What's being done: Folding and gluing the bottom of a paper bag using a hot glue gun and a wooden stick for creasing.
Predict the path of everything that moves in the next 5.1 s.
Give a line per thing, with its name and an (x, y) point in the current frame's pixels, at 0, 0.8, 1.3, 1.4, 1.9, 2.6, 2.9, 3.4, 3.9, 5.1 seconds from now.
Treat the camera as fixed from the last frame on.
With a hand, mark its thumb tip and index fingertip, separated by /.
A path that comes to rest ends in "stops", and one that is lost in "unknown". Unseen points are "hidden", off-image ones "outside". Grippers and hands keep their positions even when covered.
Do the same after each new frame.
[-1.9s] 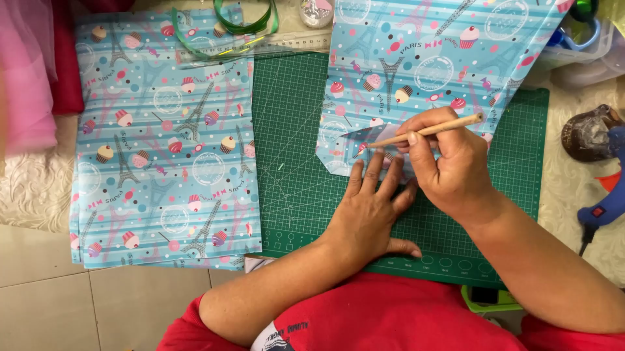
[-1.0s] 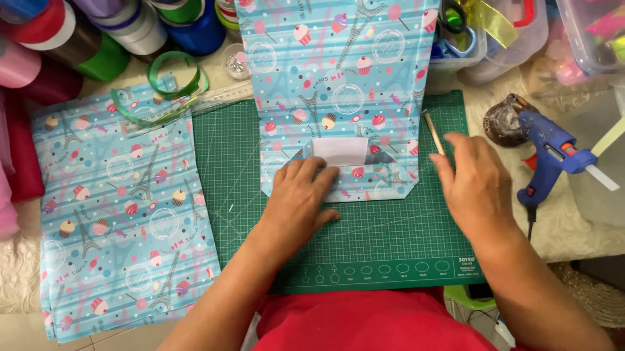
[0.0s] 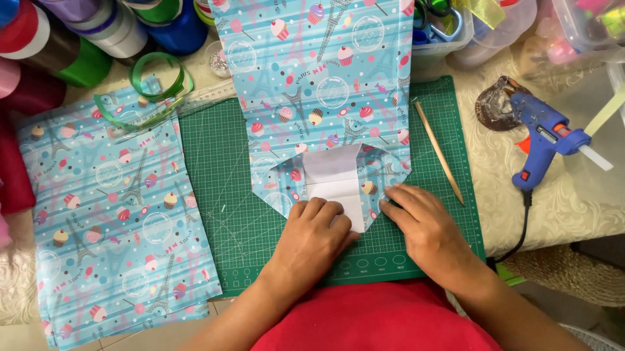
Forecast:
blue hot glue gun: (545, 129) (543, 130) (538, 157) (506, 171) (433, 199) (414, 184) (413, 182) (413, 180) (420, 184) (421, 201)
left hand: (356, 228)/(339, 229) (350, 225)/(353, 192) (350, 224)/(356, 191) (350, 224)/(356, 190) (353, 225)/(360, 192) (353, 225)/(359, 196) (352, 225)/(358, 196) (352, 225)/(358, 196) (351, 224)/(355, 195) (358, 243)/(354, 209)
right hand: (399, 211)/(381, 202) (519, 143)/(525, 133) (527, 168)/(511, 167) (496, 185)/(485, 177) (418, 215)/(411, 227) (414, 202)/(428, 208) (411, 200)/(426, 203) (408, 196)/(424, 200) (413, 203)/(428, 204) (416, 222)/(447, 241)

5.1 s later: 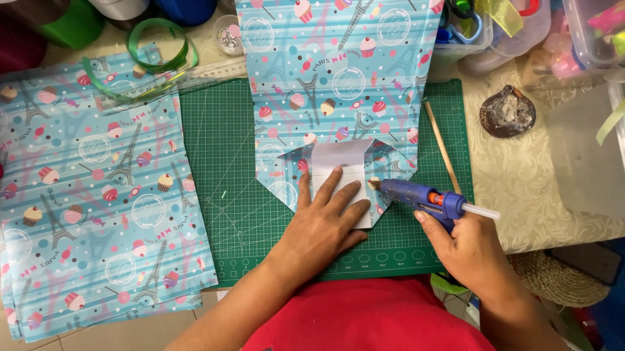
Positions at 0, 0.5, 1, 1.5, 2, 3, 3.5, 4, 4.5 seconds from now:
blue hot glue gun: (427, 199) (430, 204) (445, 202) (443, 203) (458, 205) (431, 181) (430, 178) (458, 199) (456, 198)
right hand: (422, 219)/(450, 239) (425, 224)/(450, 241) (439, 223)/(464, 245) (437, 225)/(451, 230) (450, 225)/(478, 254) (425, 200)/(447, 215) (424, 200)/(441, 211) (454, 221)/(484, 247) (452, 219)/(483, 247)

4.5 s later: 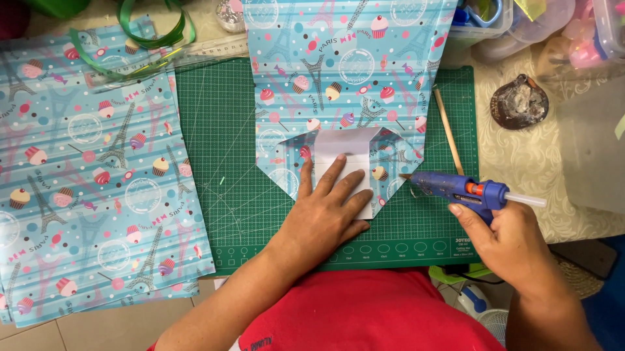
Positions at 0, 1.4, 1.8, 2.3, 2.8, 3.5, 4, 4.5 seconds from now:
blue hot glue gun: (464, 190) (431, 176) (429, 175) (442, 187) (447, 182) (460, 188) (430, 160) (429, 161)
right hand: (458, 212)/(488, 240) (426, 197)/(459, 220) (423, 196)/(458, 219) (439, 210)/(462, 220) (442, 202)/(460, 216) (453, 210)/(484, 237) (425, 181)/(455, 202) (423, 183)/(459, 208)

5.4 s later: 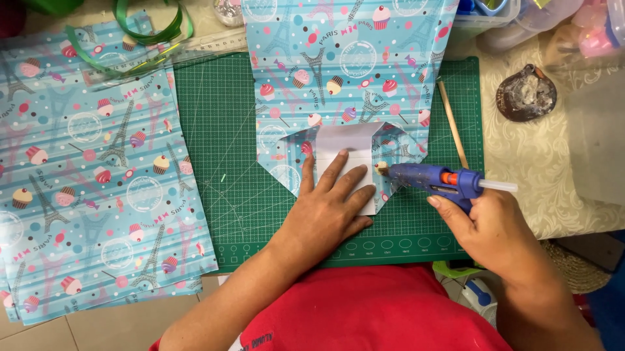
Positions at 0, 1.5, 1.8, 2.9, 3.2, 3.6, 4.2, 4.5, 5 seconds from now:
blue hot glue gun: (439, 181) (472, 185) (465, 183) (445, 169) (442, 165) (451, 170) (374, 186) (358, 190) (364, 186)
left hand: (370, 220)/(370, 189) (370, 220)/(368, 189) (371, 219)/(369, 189) (289, 202)/(289, 186) (283, 192)/(289, 189) (284, 191)/(293, 191) (307, 215)/(290, 193) (306, 216)/(289, 195) (305, 216)/(286, 189)
right hand: (436, 204)/(473, 230) (466, 208)/(485, 225) (458, 205)/(488, 227) (439, 192)/(482, 220) (438, 189)/(478, 214) (448, 195)/(457, 204) (380, 209)/(406, 215) (363, 211)/(369, 198) (368, 207)/(375, 192)

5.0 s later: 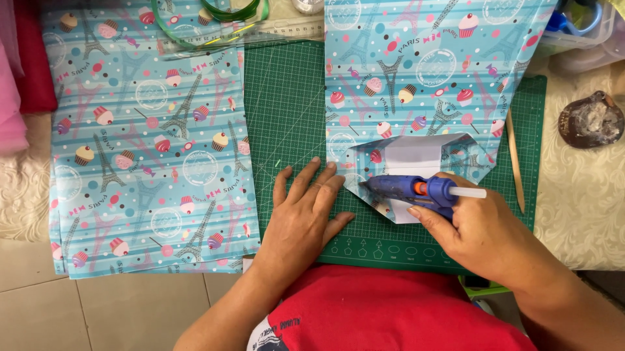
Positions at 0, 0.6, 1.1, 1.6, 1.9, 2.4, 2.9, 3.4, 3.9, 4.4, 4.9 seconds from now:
blue hot glue gun: (414, 190) (439, 189) (440, 163) (422, 181) (406, 193) (421, 189) (416, 190) (429, 186) (431, 184) (438, 188) (430, 180)
right hand: (418, 212)/(424, 198) (442, 212)/(474, 227) (438, 189)/(484, 219) (424, 203)/(441, 198) (411, 215)/(414, 197) (423, 214)/(447, 217) (418, 213)/(432, 210) (428, 210)/(458, 222) (431, 208)/(450, 203) (439, 214)/(465, 219) (430, 203)/(459, 212)

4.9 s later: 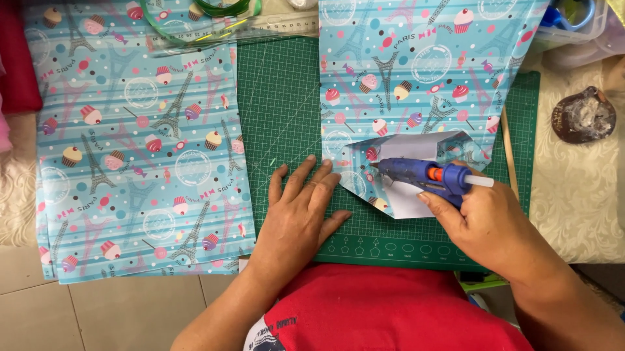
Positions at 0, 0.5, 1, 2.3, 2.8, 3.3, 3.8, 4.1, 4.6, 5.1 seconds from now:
blue hot glue gun: (427, 176) (417, 188) (569, 184) (517, 182) (558, 200) outside outside stops
blue patterned paper bag: (415, 88) (415, 88) (416, 87) (427, 88) (428, 88) (434, 88) stops
left hand: (349, 209)/(336, 179) (349, 209)/(336, 179) (348, 209)/(336, 179) (349, 211)/(337, 178) (349, 211)/(336, 178) (359, 220)/(351, 207) (392, 265)/(399, 240) (385, 228)/(382, 231) (403, 262)/(410, 241) (399, 262)/(403, 222)
right hand: (427, 200)/(455, 208) (419, 213)/(438, 211) (543, 198)/(520, 195) (493, 202)/(515, 225) (529, 223)/(543, 248) (613, 152)/(600, 155) (583, 187)/(609, 184) (577, 173)/(599, 161) (613, 211)/outside (452, 239)/(455, 218)

